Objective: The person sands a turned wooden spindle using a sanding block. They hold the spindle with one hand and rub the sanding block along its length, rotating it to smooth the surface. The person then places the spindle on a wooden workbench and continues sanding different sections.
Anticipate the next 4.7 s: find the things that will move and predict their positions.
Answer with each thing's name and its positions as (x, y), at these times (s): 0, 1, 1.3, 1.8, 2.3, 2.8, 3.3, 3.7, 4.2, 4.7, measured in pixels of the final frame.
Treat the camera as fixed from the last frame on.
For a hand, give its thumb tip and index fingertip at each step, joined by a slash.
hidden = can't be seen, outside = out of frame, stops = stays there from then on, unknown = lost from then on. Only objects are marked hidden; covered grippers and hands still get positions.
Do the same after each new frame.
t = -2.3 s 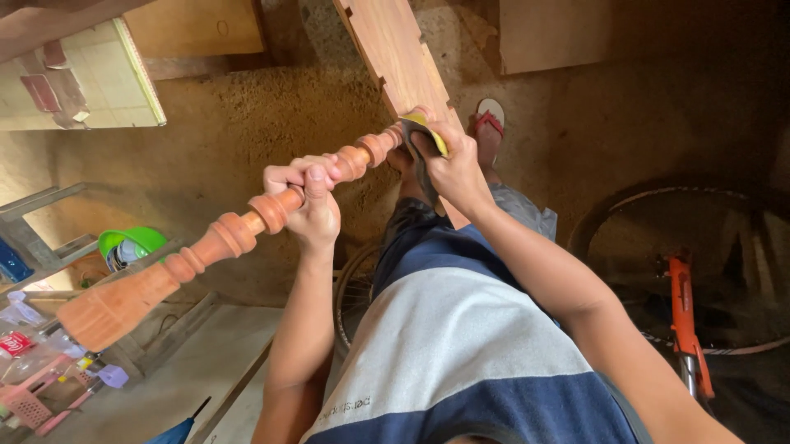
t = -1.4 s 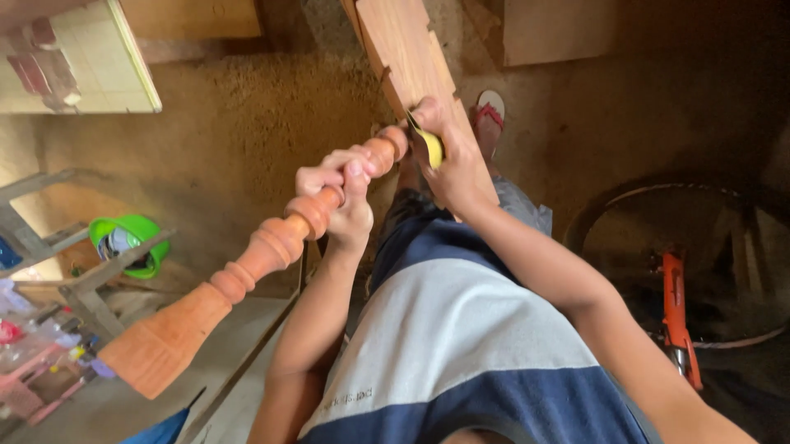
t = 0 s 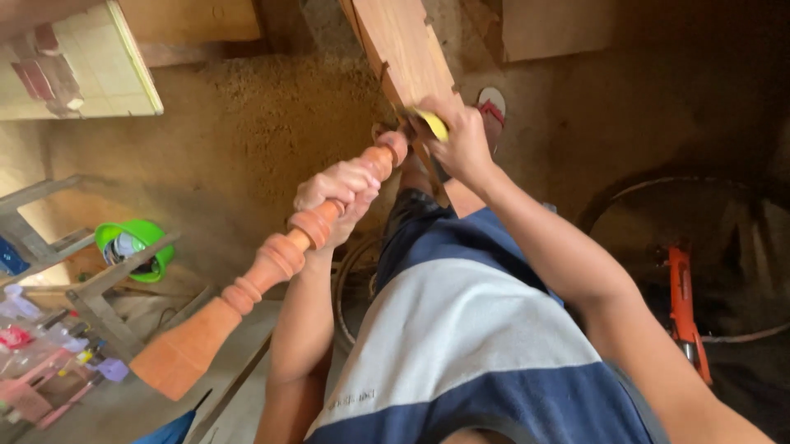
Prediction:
pale turned wooden spindle: (309, 229) (291, 213) (290, 205) (280, 182) (278, 178) (271, 171) (277, 180) (284, 189) stops
folded yellow and black sandpaper: (428, 127) (424, 122) (446, 142) (464, 135) (421, 130) (435, 144) (435, 117) (428, 98) (425, 92) (456, 112)
left hand: (379, 191)/(358, 201) (335, 160)/(313, 175) (347, 146)/(311, 166) (325, 154)/(299, 157) (316, 149)/(301, 152) (300, 141)/(292, 145) (334, 147)/(314, 150) (355, 154)/(330, 155) (341, 153)/(321, 153) (333, 150)/(318, 154)
right hand: (406, 121)/(411, 111) (409, 117)/(419, 105) (436, 133)/(441, 125) (447, 129)/(465, 132) (404, 121)/(412, 111) (421, 140)/(427, 137) (416, 112)/(427, 100) (406, 97)/(418, 92) (415, 82)/(420, 83) (442, 95)/(447, 101)

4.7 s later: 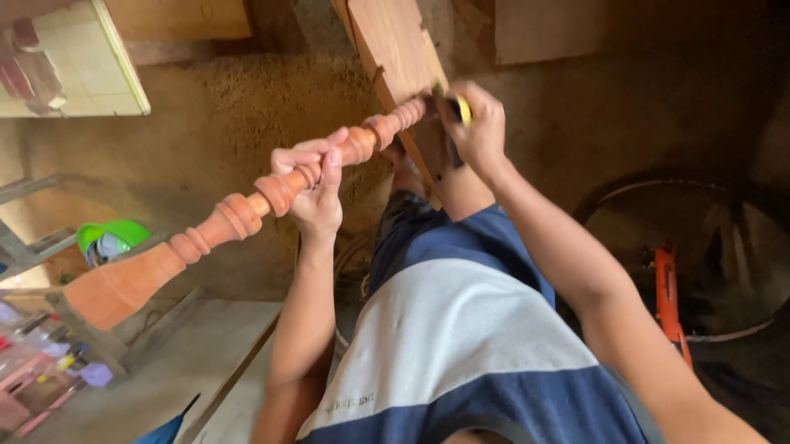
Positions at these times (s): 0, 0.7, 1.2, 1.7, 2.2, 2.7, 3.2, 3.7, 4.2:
pale turned wooden spindle: (279, 194) (274, 186) (282, 195) (279, 204) (276, 200) (193, 166) (81, 247) (61, 315) (120, 261)
folded yellow and black sandpaper: (453, 113) (436, 156) (455, 152) (427, 160) (443, 124) (411, 174) (382, 246) (452, 173) (467, 189)
left hand: (331, 155)/(315, 160) (325, 144)/(312, 152) (350, 160)/(327, 165) (343, 169)/(323, 174) (329, 166)/(309, 169) (178, 150)/(227, 166) (24, 268)/(92, 227) (55, 307)/(110, 290) (195, 220)/(181, 233)
right hand: (440, 97)/(444, 103) (423, 149)/(425, 141) (441, 144)/(444, 138) (409, 165)/(420, 143) (434, 112)/(438, 112) (401, 166)/(395, 172) (370, 270)/(373, 236) (434, 154)/(459, 143) (434, 172)/(451, 169)

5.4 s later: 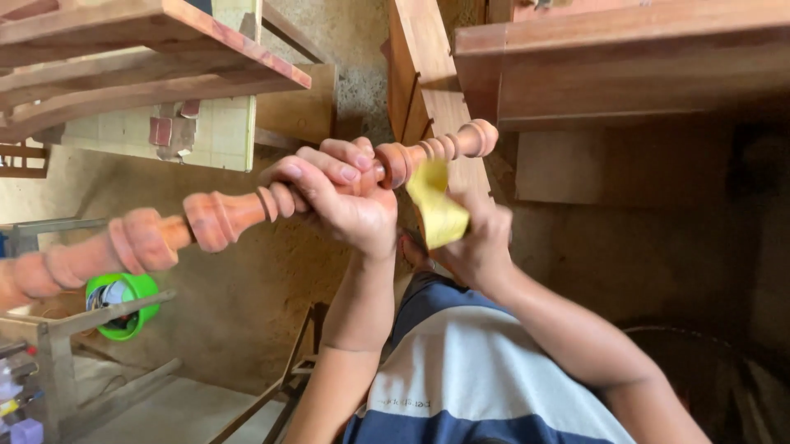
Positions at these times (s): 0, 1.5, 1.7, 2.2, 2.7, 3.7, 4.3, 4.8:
pale turned wooden spindle: (259, 206) (194, 274) (217, 308) (171, 293) (167, 260) (190, 250) (191, 320) (85, 325)
folded yellow and black sandpaper: (434, 207) (414, 234) (384, 154) (380, 212) (462, 224) (443, 191) (342, 269) (262, 188)
left hand: (278, 164)/(306, 179) (207, 247)/(254, 243) (248, 295)/(293, 270) (195, 273)/(233, 259) (150, 257)/(191, 252) (206, 249)/(232, 229) (194, 316)/(237, 312) (56, 315)/(88, 321)
right hand: (430, 218)/(439, 201) (412, 243)/(422, 229) (388, 175)/(403, 164) (360, 238)/(378, 189) (449, 221)/(454, 216) (442, 200)/(436, 166) (329, 304)/(333, 270) (268, 183)/(271, 179)

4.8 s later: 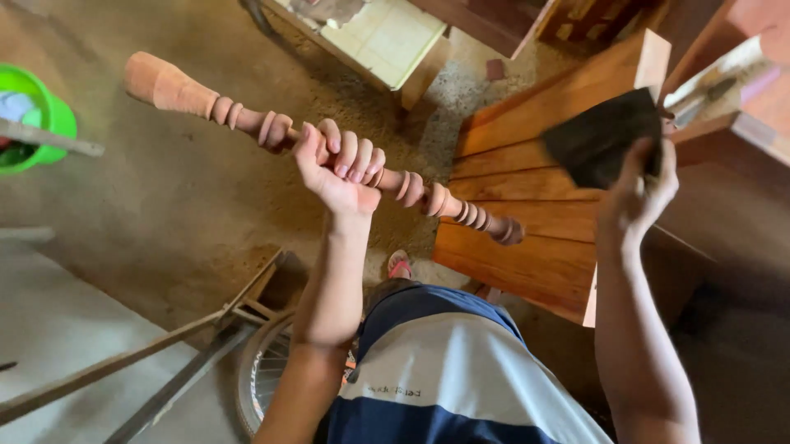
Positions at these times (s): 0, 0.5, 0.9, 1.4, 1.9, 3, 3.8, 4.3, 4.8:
pale turned wooden spindle: (331, 158) (163, 213) (178, 6) outside outside outside outside outside outside
folded yellow and black sandpaper: (605, 138) (374, 204) (400, 155) (417, 47) outside hidden outside outside outside
left hand: (310, 124)/(334, 154) (174, 182)/(241, 218) (188, 16)/(223, 34) outside outside outside (335, 33)/(331, 43) outside outside
right hand: (646, 141)/(635, 137) (360, 217)/(362, 189) (401, 190)/(399, 135) (409, 63)/(414, 36) (393, 10)/outside outside outside outside outside

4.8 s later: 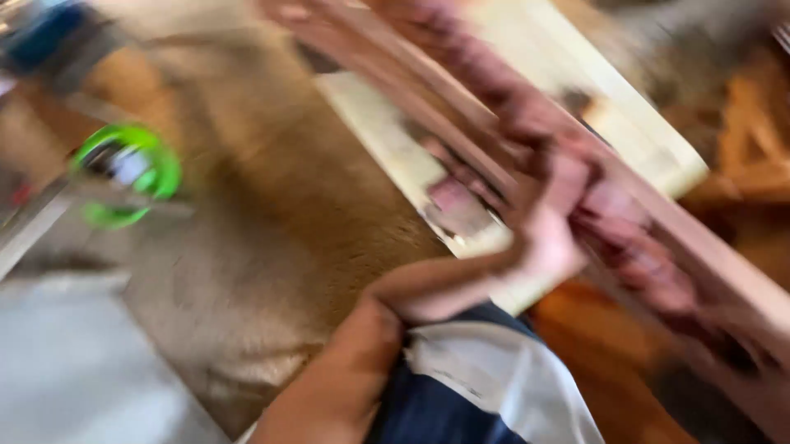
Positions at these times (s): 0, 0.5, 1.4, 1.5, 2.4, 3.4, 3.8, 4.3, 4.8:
folded yellow and black sandpaper: (704, 395) outside outside outside outside outside outside outside outside
red turned wooden spindle: (543, 142) (524, 280) outside outside outside outside outside outside outside
left hand: (570, 159)/(579, 167) (541, 285)/(554, 284) outside outside outside outside outside outside outside
right hand: (653, 314)/(660, 294) outside/(740, 414) outside outside outside outside outside outside outside

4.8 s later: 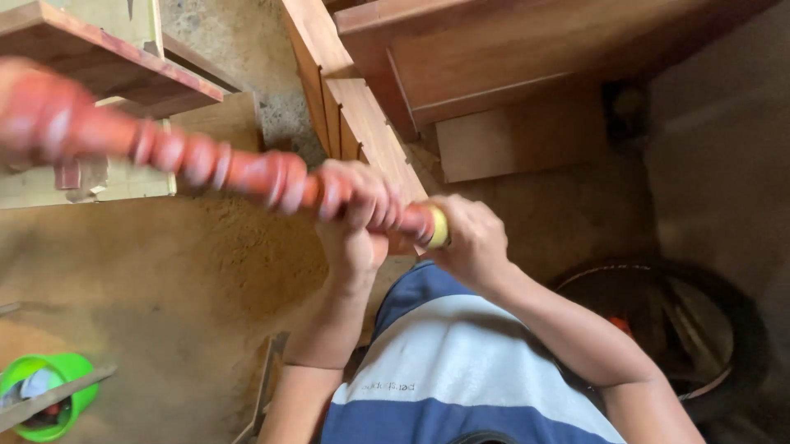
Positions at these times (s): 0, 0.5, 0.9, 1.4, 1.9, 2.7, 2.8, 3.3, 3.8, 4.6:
folded yellow and black sandpaper: (436, 227) (412, 216) (487, 130) (485, 82) (449, 89) (401, 95) (388, 71) (399, 56) outside outside
red turned wooden spindle: (318, 194) (287, 197) (412, 73) (456, 22) (331, 54) (266, 93) (244, 49) outside (307, 30) (342, 20)
left hand: (364, 188)/(350, 226) (326, 218)/(340, 234) (459, 37)/(455, 76) outside/(479, 11) (396, 44)/(378, 72) (307, 106)/(303, 94) outside/(293, 63) outside/(325, 21) outside/(327, 10) outside
right hand: (414, 245)/(421, 206) (421, 267)/(404, 237) (491, 178)/(466, 144) (483, 102)/(473, 80) (492, 111)/(465, 99) (429, 124)/(424, 88) (389, 115)/(380, 89) (387, 103)/(379, 69) outside (444, 1)/outside

